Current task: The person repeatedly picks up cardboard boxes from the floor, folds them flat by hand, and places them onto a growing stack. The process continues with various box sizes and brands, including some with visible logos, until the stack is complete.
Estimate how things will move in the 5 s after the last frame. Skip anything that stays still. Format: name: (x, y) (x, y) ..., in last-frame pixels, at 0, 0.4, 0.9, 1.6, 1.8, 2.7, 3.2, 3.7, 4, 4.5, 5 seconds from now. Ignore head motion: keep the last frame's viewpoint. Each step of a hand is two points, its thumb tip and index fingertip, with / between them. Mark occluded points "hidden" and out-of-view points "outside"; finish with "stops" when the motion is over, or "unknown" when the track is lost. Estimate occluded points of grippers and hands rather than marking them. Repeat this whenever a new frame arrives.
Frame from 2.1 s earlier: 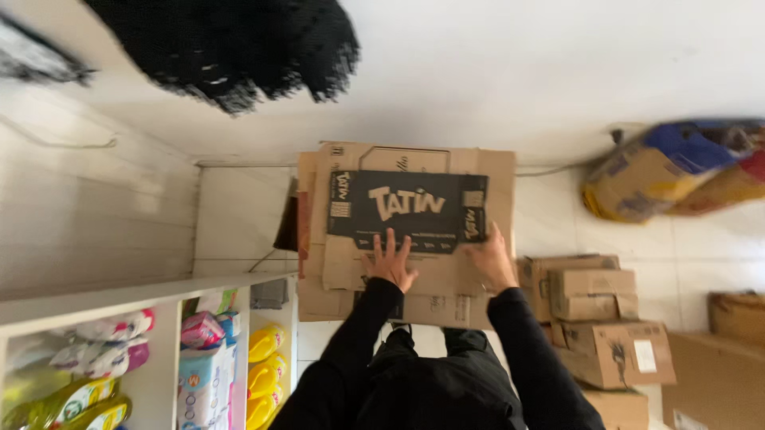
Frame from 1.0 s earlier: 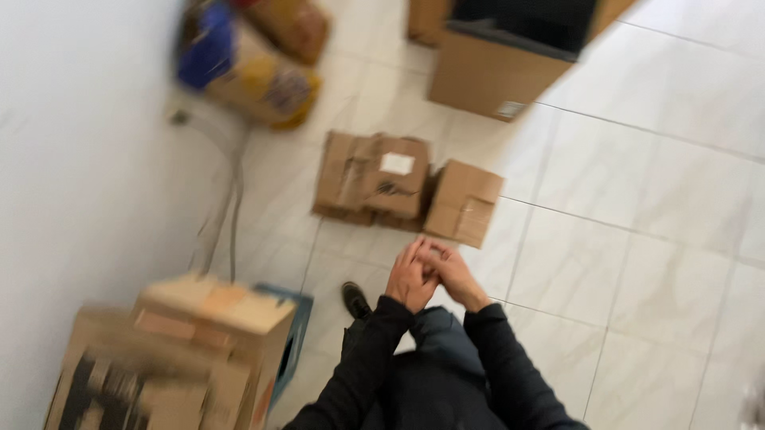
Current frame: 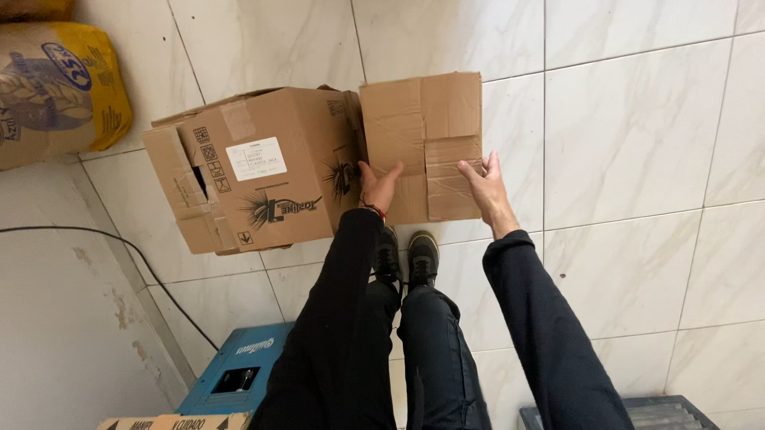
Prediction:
cardboard box with green stripe: (422, 146) (477, 170) outside outside outside outside outside outside outside outside outside
left hand: (402, 164)/(366, 161) (320, 213)/(352, 201) outside outside outside outside outside outside outside outside outside
right hand: (459, 162)/(492, 155) (583, 228)/(566, 210) outside/(528, 350) outside outside outside outside outside outside outside outside

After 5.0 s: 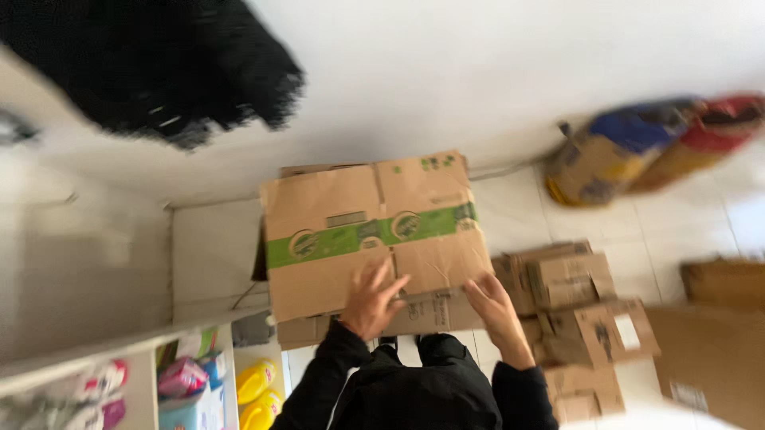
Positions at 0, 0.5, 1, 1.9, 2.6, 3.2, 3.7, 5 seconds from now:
Trio cardboard box with orange print: (582, 392) (582, 392) (582, 392) (598, 402) outside outside (689, 417) (420, 235)
left hand: (400, 303)/(405, 280) (535, 337)/(539, 309) outside/(619, 419) (563, 394)/(553, 367) (624, 393)/(618, 412) outside/(682, 422) (583, 368)/(549, 325) (257, 258)/(293, 219)
right hand: (472, 286)/(482, 280) (574, 357)/(521, 314) outside (569, 413)/(568, 425) outside outside (624, 405)/(706, 366) (568, 189)/(492, 169)

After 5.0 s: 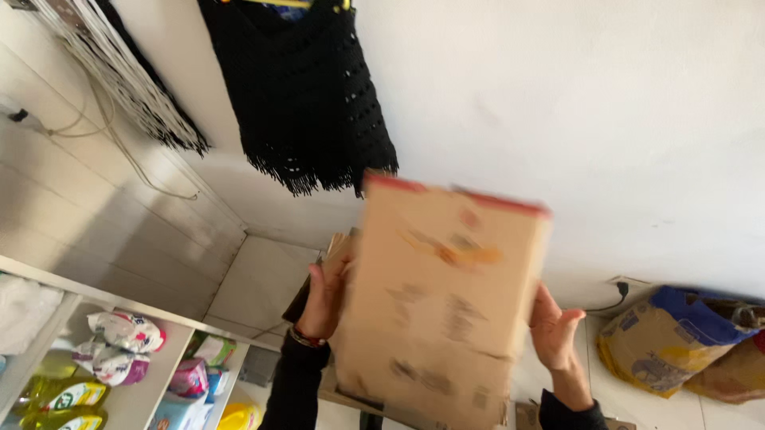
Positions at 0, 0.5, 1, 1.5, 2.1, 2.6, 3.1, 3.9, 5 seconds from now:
Trio cardboard box with orange print: (442, 301) (458, 276) (452, 263) (456, 282) (414, 311) (404, 315) (378, 305) stops
left hand: (309, 269)/(347, 253) (362, 325)/(367, 255) (422, 297)/(372, 251) (397, 324)/(376, 253) (374, 365)/(394, 369) (377, 396)/(391, 388) outside outside outside
right hand: (590, 313)/(524, 276) (483, 318)/(543, 278) (437, 318)/(523, 270) (488, 339)/(521, 276) (490, 392)/(481, 389) (497, 420)/outside outside outside outside

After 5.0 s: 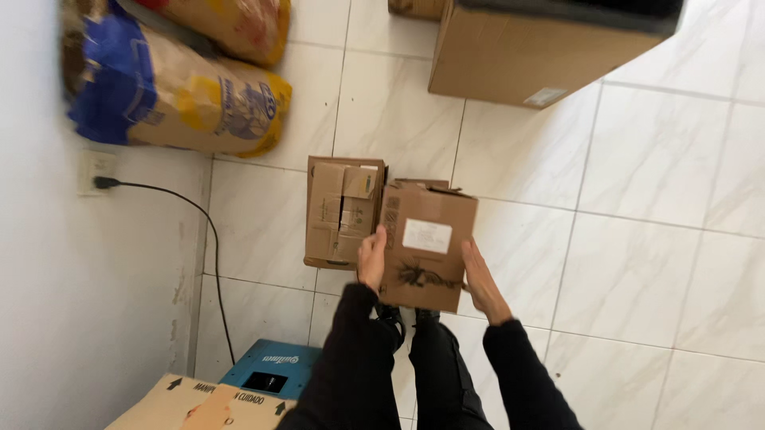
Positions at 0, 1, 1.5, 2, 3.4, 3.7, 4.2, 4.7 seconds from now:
Topline cardboard box with white label: (424, 248) (304, 427) outside outside outside outside outside outside
left hand: (382, 227)/(375, 236) outside outside outside outside outside outside outside
right hand: (466, 241)/(471, 242) (411, 232)/(369, 247) outside outside outside outside outside outside

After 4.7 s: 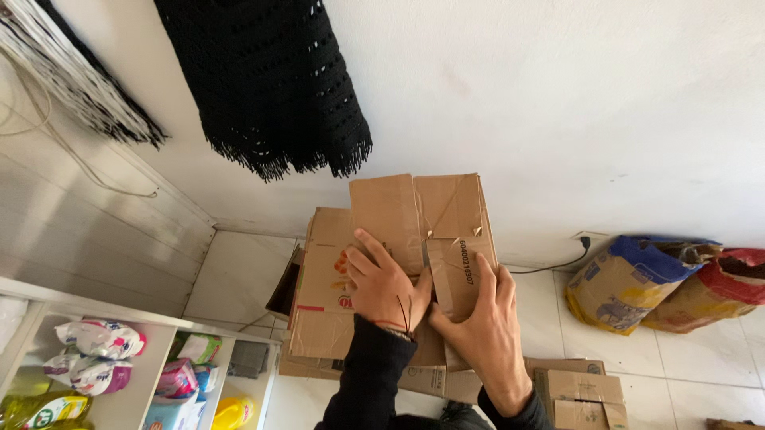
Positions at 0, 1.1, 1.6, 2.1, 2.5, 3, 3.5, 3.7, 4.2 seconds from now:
Topline cardboard box with white label: (428, 263) (492, 256) (383, 289) (392, 304) (385, 294) (342, 308) stops
small cardboard box with green and yellow print: (582, 398) (582, 398) (582, 398) (582, 398) (582, 398) (582, 398) (582, 398) (582, 398) (584, 418)
left hand: (433, 274)/(365, 233) (451, 357)/(477, 325) (488, 348)/(480, 321) (404, 354)/(391, 324) (413, 346)/(399, 315) outside outside (577, 429)/(573, 412) (581, 387)/(556, 376)
right hand: (433, 310)/(478, 258) (538, 314)/(544, 283) (473, 294)/(467, 293) (471, 320)/(485, 306) (481, 349)/(499, 336) outside/(585, 429) outside outside outside

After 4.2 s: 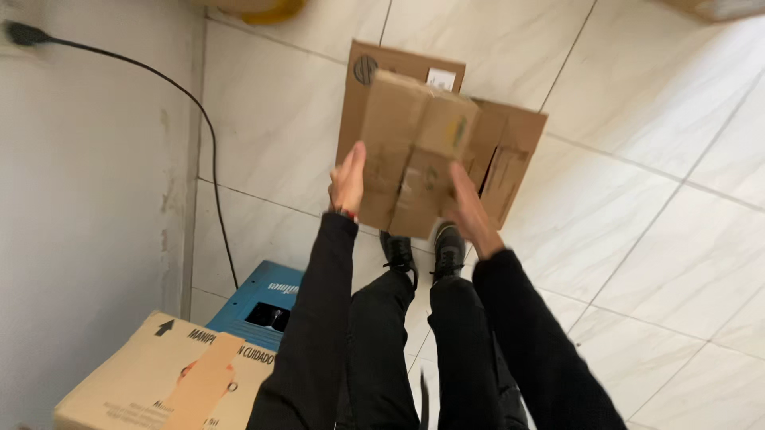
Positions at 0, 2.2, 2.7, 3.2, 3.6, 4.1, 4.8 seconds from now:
small cardboard box with green and yellow print: (412, 155) outside outside outside outside outside outside
left hand: (363, 145)/(353, 150) outside outside outside outside outside outside
right hand: (454, 165)/(464, 166) outside outside outside outside outside outside

